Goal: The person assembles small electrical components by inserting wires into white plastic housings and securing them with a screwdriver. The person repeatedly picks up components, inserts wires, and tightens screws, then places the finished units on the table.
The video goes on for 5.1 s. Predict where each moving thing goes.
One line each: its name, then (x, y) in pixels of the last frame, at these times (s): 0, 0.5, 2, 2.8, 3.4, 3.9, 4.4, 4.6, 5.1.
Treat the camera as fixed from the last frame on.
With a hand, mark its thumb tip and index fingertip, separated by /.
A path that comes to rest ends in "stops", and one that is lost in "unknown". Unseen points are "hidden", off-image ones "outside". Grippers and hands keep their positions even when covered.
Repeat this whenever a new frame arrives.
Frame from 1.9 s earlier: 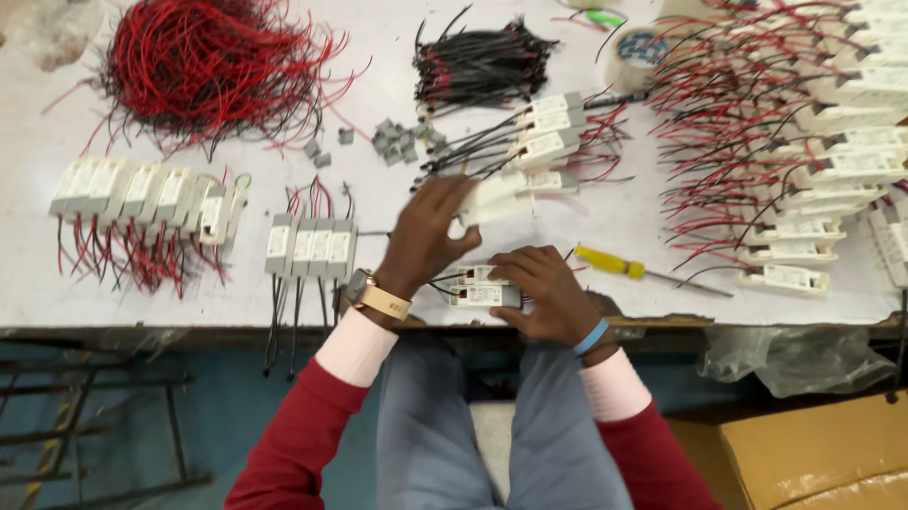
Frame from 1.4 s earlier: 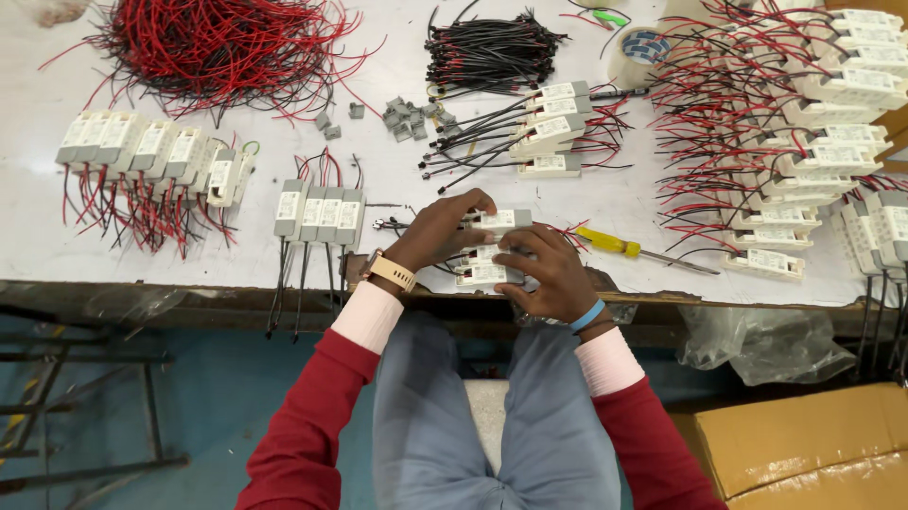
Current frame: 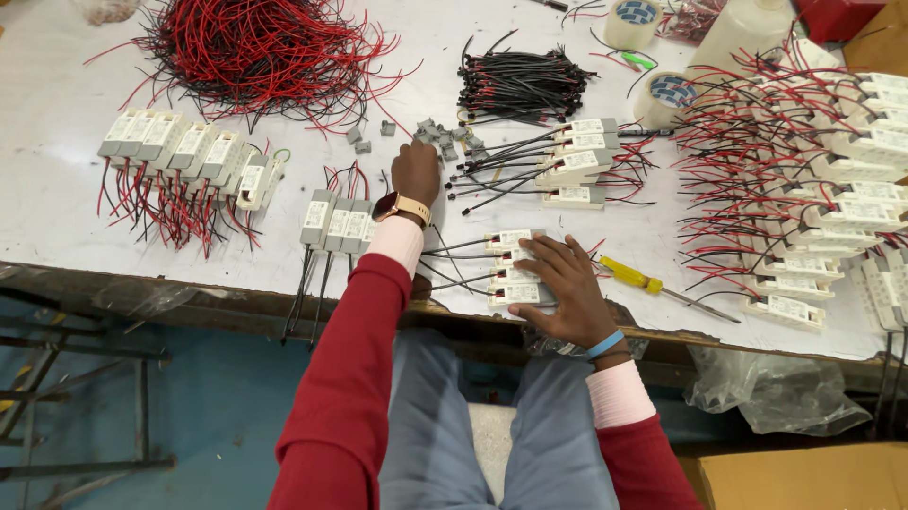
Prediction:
small grey plastic end cap: hidden (451, 152) (492, 237) (508, 234) (505, 235) (507, 237) (508, 239) (507, 236) (503, 230)
left hand: (432, 163)/(430, 162) (454, 171)/(458, 164) (472, 241)/(475, 228) (482, 249)/(478, 246) (482, 246)/(477, 242) (479, 248)/(475, 247) (484, 251)/(477, 250) (482, 251)/(476, 251) (481, 245)/(474, 241)
right hand: (508, 310)/(516, 264) (513, 302)/(525, 263) (492, 249)/(487, 230) (507, 251)/(505, 227) (494, 243)/(493, 211) (445, 162)/(446, 146) (486, 66)/(497, 71) (450, 150)/(455, 135) (508, 246)/(511, 219)

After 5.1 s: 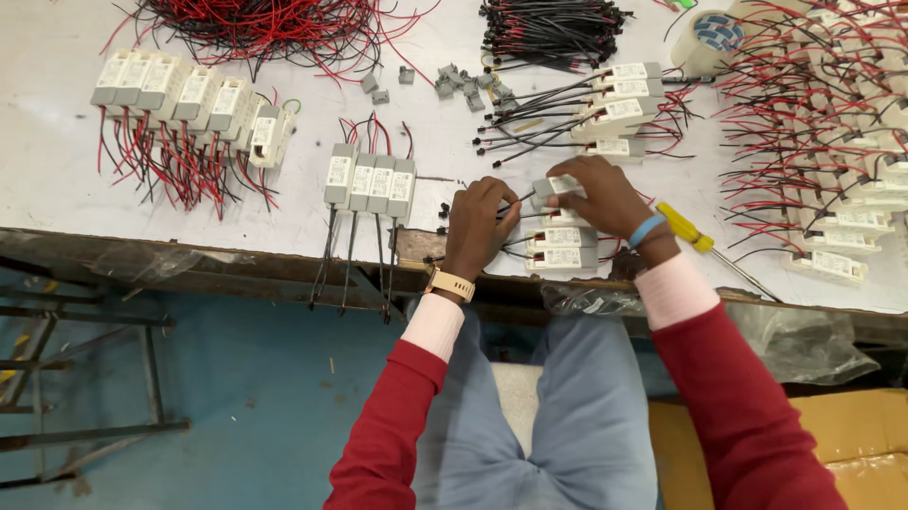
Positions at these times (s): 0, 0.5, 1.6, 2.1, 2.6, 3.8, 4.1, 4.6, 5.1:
white driver module with wires: (563, 186) (538, 200) (360, 149) (354, 163) (349, 162) (359, 177) stops
small grey plastic end cap: (542, 190) hidden (356, 167) hidden hidden (354, 199) stops
small grey plastic end cap: hidden hidden hidden hidden hidden (475, 111) (524, 200) (533, 209) (538, 210)
left hand: (519, 207)/(511, 202) (527, 209)/(516, 192) (380, 158)/(350, 136) (365, 171)/(344, 156) (363, 165)/(331, 146) (466, 119)/(473, 105) (521, 194)/(526, 185) (521, 208)/(517, 200) (523, 212)/(519, 204)
right hand: (546, 207)/(549, 178) (533, 212)/(542, 192) (552, 274)/(559, 239) (551, 273)/(557, 237) (549, 270)/(556, 233) (552, 270)/(559, 219) (551, 248)/(555, 196) (534, 222)/(541, 199) (544, 220)/(536, 203)

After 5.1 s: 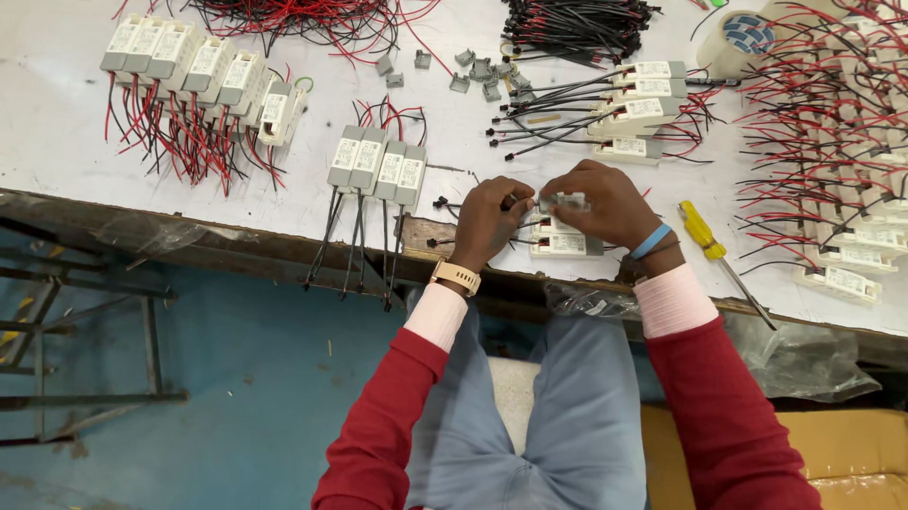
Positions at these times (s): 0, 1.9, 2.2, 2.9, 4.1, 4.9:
white driver module with wires: (567, 204) (573, 198) (582, 195) (578, 198) (390, 153) hidden
left hand: (531, 204)/(527, 196) (528, 211)/(523, 208) (531, 212)/(524, 210) (529, 209)/(527, 200) (398, 175)/(383, 181) (392, 77)/(397, 60)
right hand: (551, 213)/(545, 195) (512, 76)/(512, 66) unknown

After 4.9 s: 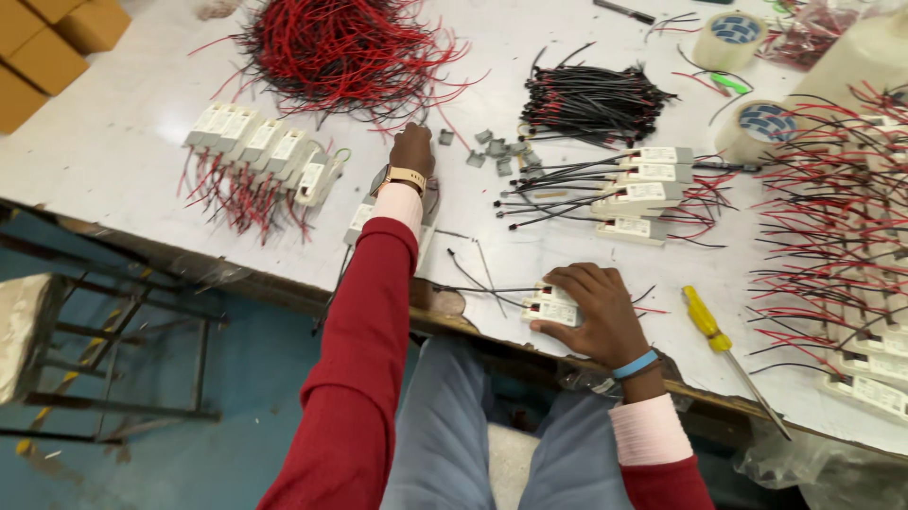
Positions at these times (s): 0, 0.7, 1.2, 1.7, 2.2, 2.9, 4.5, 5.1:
white driver module with wires: (562, 295) (562, 295) (562, 295) (555, 289) (558, 290) (560, 286) (596, 277) (587, 273)
small grey plastic end cap: hidden (475, 193) (536, 265) (590, 266) (567, 265) (558, 277) (574, 275) (565, 271)
left hand: (426, 147)/(432, 133) (475, 181)/(476, 174) (531, 251)/(539, 247) (524, 276)/(530, 264) (540, 278)/(539, 267) (541, 279)/(534, 275) (539, 285)/(539, 283) (534, 277)/(536, 270)
right hand: (531, 328)/(547, 279) (526, 328)/(540, 281) (539, 309)/(561, 263) (581, 281)/(589, 256) (563, 283)/(569, 249) (552, 297)/(560, 268) (577, 93)/(588, 98) (576, 278)/(587, 253)

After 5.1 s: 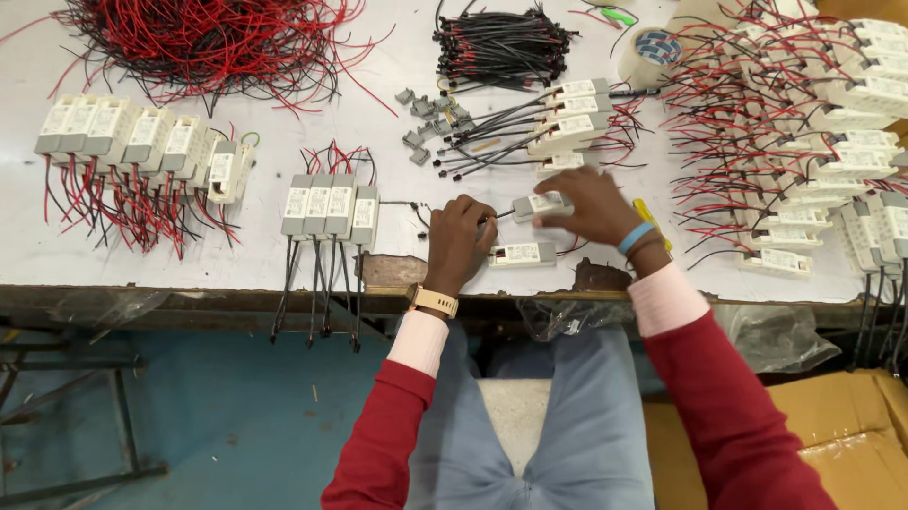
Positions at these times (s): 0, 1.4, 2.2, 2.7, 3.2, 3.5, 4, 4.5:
white driver module with wires: (545, 204) (371, 206) (355, 206) stops
white driver module with wires: (522, 254) (522, 254) (522, 254) (522, 254) (521, 234) (531, 233) stops
small grey plastic end cap: (522, 208) (367, 227) (351, 229) stops
small grey plastic end cap: hidden hidden hidden (442, 189) (537, 198) (534, 219) (503, 228) (502, 230)
left hand: (493, 221)/(494, 214) (394, 217)/(362, 218) (415, 175)/(418, 156) (461, 185)/(464, 179) (498, 239)/(492, 218) (519, 247)/(511, 209) stops
right hand: (534, 212)/(539, 186) (530, 214)/(533, 208) (500, 260)/(505, 231) (506, 238)/(515, 199) (526, 216)/(536, 179) (516, 226)/(529, 198) (527, 235)/(526, 221) (522, 234)/(526, 219)

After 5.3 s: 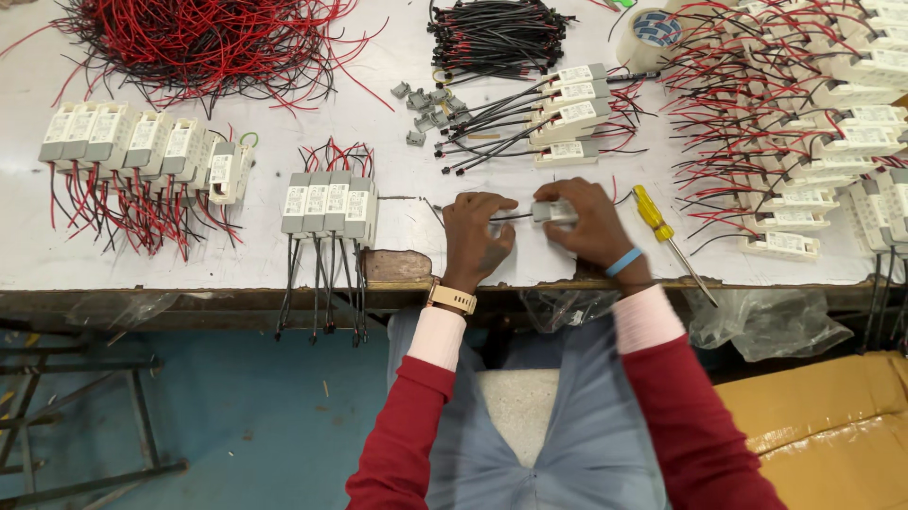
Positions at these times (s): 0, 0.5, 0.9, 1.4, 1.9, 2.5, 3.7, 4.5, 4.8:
white driver module with wires: (562, 211) (574, 208) (571, 208) (566, 208) (528, 217) (530, 210) (289, 190) (298, 198) (298, 198)
small grey plastic end cap: (541, 213) (545, 212) (548, 212) (545, 209) (506, 218) hidden hidden (294, 219) (294, 219)
left hand: (509, 229)/(516, 207) (508, 224)/(509, 220) (510, 223)/(512, 221) (509, 217)/(509, 213) (526, 231)/(518, 202) (515, 214)/(506, 200) (298, 201)/(276, 211) (558, 137)/(557, 99) (565, 143)/(563, 109)
right hand: (544, 227)/(537, 195) (483, 137)/(491, 111) (532, 49)/(537, 57) (535, 178)/(546, 164) (521, 230)/(530, 199) (524, 226)/(531, 197) (535, 215)/(541, 206) (558, 197)/(562, 192) (562, 193)/(565, 188)

